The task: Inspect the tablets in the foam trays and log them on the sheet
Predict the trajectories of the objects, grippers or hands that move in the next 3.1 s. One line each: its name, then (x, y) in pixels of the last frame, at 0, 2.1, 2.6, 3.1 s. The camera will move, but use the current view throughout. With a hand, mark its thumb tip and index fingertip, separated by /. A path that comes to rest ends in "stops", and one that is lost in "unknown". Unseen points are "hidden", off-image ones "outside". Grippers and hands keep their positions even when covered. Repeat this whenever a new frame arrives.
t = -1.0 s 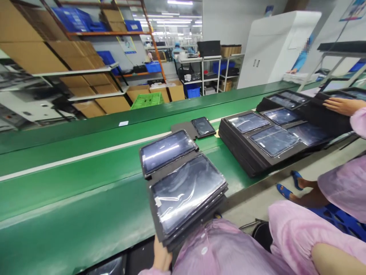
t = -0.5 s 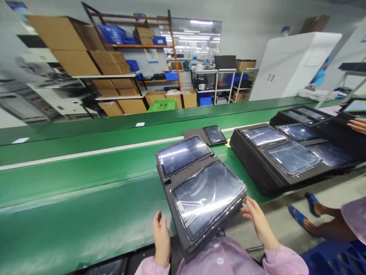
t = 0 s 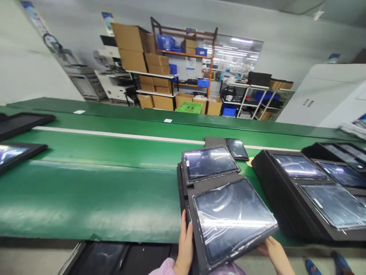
stack of black foam trays with tablets: (223, 199) (255, 180) (302, 152) outside
right hand: (262, 236)/(258, 236) (290, 200)/(275, 198) (364, 191)/(347, 185) outside

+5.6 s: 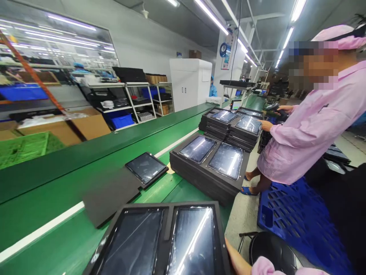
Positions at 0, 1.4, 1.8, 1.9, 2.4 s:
black foam tray with two tablets: (163, 244) (218, 219) (218, 219) (218, 219) hidden
right hand: (222, 234)/(214, 250) (244, 180)/(244, 185) (242, 162)/(240, 162) (243, 158)/(242, 158) (244, 165)/(240, 165)

